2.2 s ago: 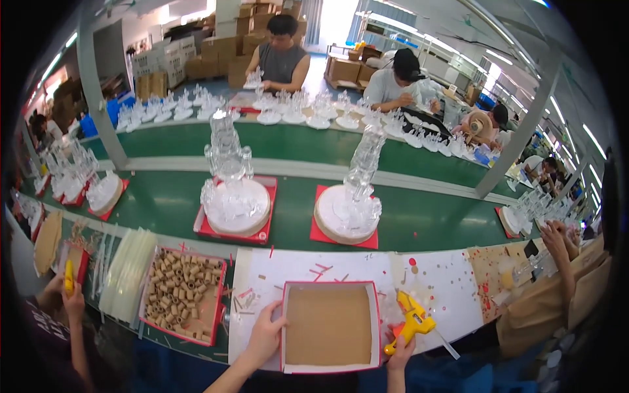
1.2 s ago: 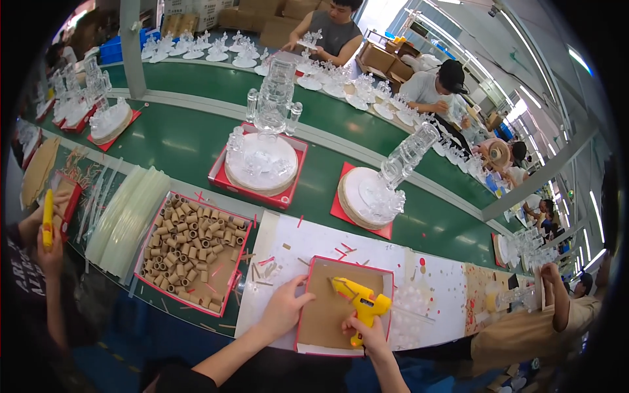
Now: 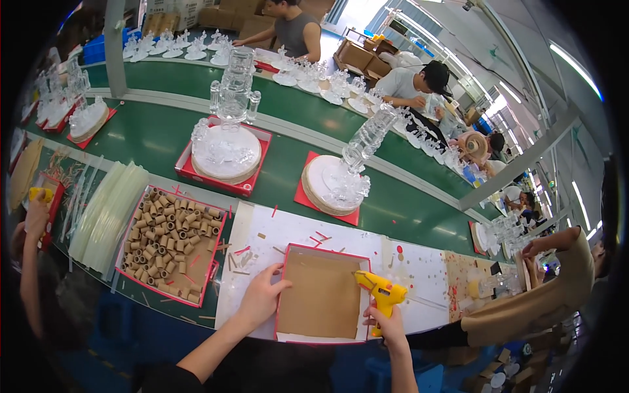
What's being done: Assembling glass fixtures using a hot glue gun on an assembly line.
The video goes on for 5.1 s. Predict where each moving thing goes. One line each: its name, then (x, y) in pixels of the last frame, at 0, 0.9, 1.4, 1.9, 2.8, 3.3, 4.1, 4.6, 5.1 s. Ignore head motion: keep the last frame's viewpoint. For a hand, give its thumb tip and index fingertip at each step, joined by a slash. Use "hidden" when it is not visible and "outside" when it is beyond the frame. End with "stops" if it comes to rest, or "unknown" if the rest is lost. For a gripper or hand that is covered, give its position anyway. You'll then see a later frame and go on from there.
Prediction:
yellow hot glue gun: (382, 293) (382, 295) (364, 317) (363, 318) (362, 314) (348, 339) (337, 340) (382, 344) (382, 346)
right hand: (369, 310)/(371, 301) (372, 309)/(371, 306) (353, 335)/(349, 321) (349, 334)/(347, 325) (349, 327)/(350, 323) (348, 363)/(332, 346) (329, 358)/(324, 352) (371, 360)/(369, 350) (372, 362)/(371, 356)

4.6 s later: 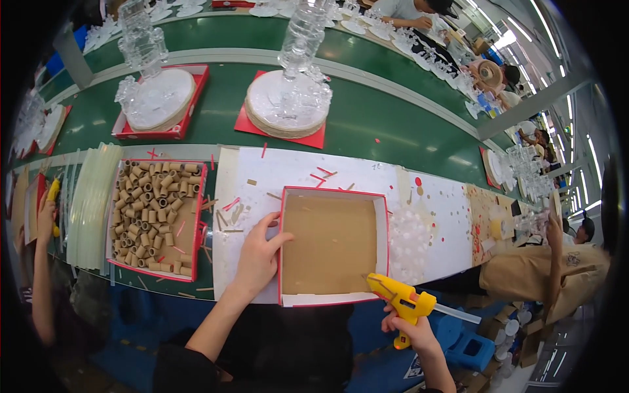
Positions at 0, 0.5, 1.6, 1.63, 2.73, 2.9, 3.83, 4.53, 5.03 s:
yellow hot glue gun: (403, 300) (404, 300) (419, 279) (420, 281) (412, 281) (427, 269) (453, 238) stops
clear glass fixture on round white base: (294, 79) (294, 79) (294, 79) (294, 79) (294, 79) (294, 79) (279, 62) (456, 249) (449, 245)
left hand: (277, 246)/(290, 236) (281, 247)/(290, 237) (295, 314)/(301, 303) (295, 314)/(301, 304) (295, 313)/(304, 297) (262, 283)/(271, 267) (225, 30)/(236, 33) (329, 219)/(322, 214) (320, 225)/(317, 212)
right hand: (391, 320)/(389, 307) (392, 320)/(392, 313) (393, 293)/(398, 280) (392, 293)/(397, 280) (385, 293)/(392, 281) (403, 280)/(407, 266) (427, 237)/(425, 234) stops

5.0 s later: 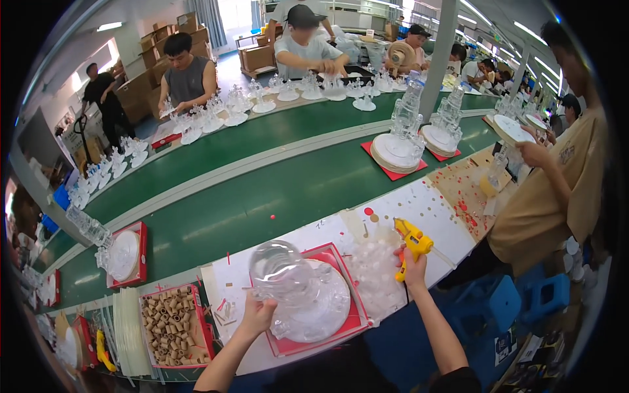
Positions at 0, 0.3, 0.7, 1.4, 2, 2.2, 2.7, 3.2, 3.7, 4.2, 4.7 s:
shallow red cardboard box: (313, 302) (313, 302) (313, 302) (313, 302) (313, 302) (313, 302) (313, 302) (313, 302) (252, 309) (217, 336) (249, 304)
yellow hot glue gun: (414, 242) (405, 240) (392, 244) (396, 249) stops
clear glass fixture on round white base: (299, 289) (293, 299) (299, 292) (295, 284) (197, 353) (197, 353) (197, 353) (197, 353) (246, 342) (274, 333) (229, 284)
left hand: (275, 298)/(279, 287) (268, 275)/(274, 263) (293, 282)/(290, 278) (291, 291)/(286, 281) (270, 320)/(272, 310) (296, 364)/(299, 348) (302, 354)/(300, 349) (301, 354)/(301, 342) (278, 354)/(297, 349) (222, 356)/(247, 348) (190, 330)/(185, 321)
right hand: (407, 249)/(403, 248) (408, 244)/(402, 246) (388, 253)/(390, 234) (351, 281)/(346, 274) (369, 287)/(365, 273) (367, 327)/(359, 319) (367, 324)/(358, 320) (325, 268)/(320, 237) (342, 350)/(336, 321) (291, 318)/(292, 286) (230, 268)/(230, 224)

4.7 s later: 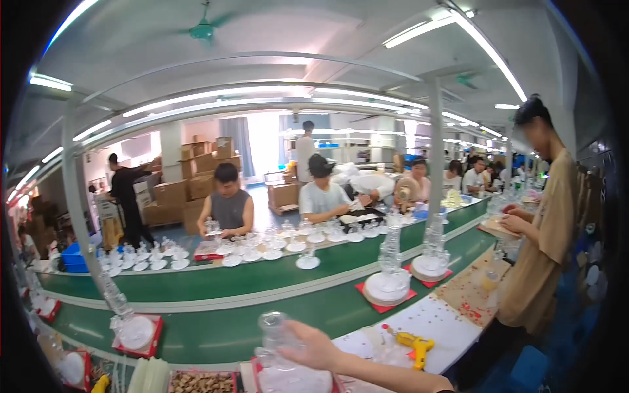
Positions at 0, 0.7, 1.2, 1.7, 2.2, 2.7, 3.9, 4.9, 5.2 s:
yellow hot glue gun: (417, 346) (417, 346) (425, 342) (370, 392) outside outside outside (393, 370) (391, 365)
right hand: (283, 354)/(286, 325) (412, 360)/(425, 361) (417, 355)/(415, 344) outside outside outside outside (397, 377)/(396, 376) (401, 392)/(400, 387)

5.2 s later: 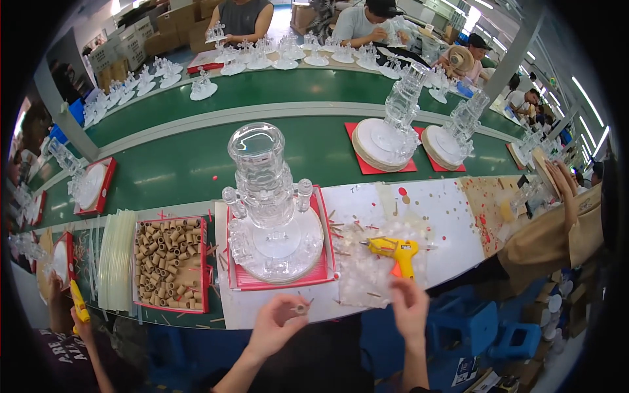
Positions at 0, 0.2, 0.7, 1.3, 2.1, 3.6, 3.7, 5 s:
yellow hot glue gun: (396, 252) (396, 252) (396, 252) (396, 252) (396, 252) (391, 270) (399, 272) (382, 288)
small brown cardboard tube: (301, 309) (334, 311) (347, 277) (337, 283) (328, 284) (318, 281) (317, 279) hidden
left hand: (305, 319)/(300, 305) (338, 321)/(334, 309) (331, 288)/(332, 270) (323, 290)/(323, 277) (320, 289)/(320, 277) (309, 286)/(309, 275) (309, 287)/(308, 277) unknown
right hand: (393, 292)/(395, 283) (342, 314)/(339, 304) (355, 277)/(352, 274) (343, 282)/(340, 275) (334, 284)/(333, 276) (397, 280)/(396, 273) (401, 291)/(388, 280) (377, 310)/(374, 306)

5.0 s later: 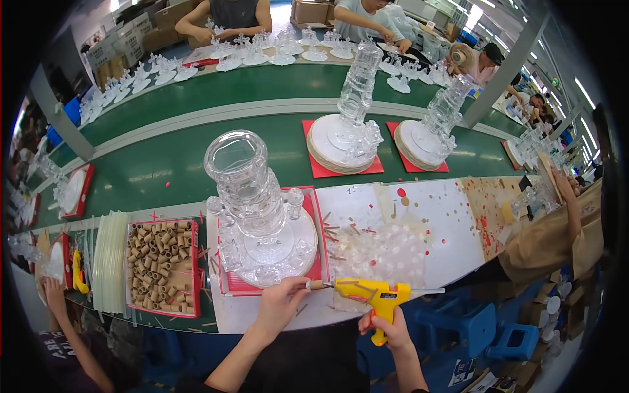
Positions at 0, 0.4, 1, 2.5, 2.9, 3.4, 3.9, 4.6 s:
shallow red cardboard box: (272, 243) (272, 243) (272, 243) (272, 243) (272, 243) (272, 243) (272, 243) (232, 205)
yellow hot glue gun: (378, 296) (378, 294) (379, 298) (408, 255) (405, 256) (404, 256) (403, 257) (409, 258)
clear glass fixture on round white base: (258, 216) (258, 216) (258, 216) (258, 216) (258, 216) (258, 216) (258, 216) (216, 159)
right hand: (373, 317)/(370, 313) (372, 315)/(369, 311) (373, 320)/(370, 315) (397, 267)/(399, 260) (392, 269)/(396, 263) (391, 269)/(394, 265) (391, 270)/(394, 265) (394, 269)/(401, 262)

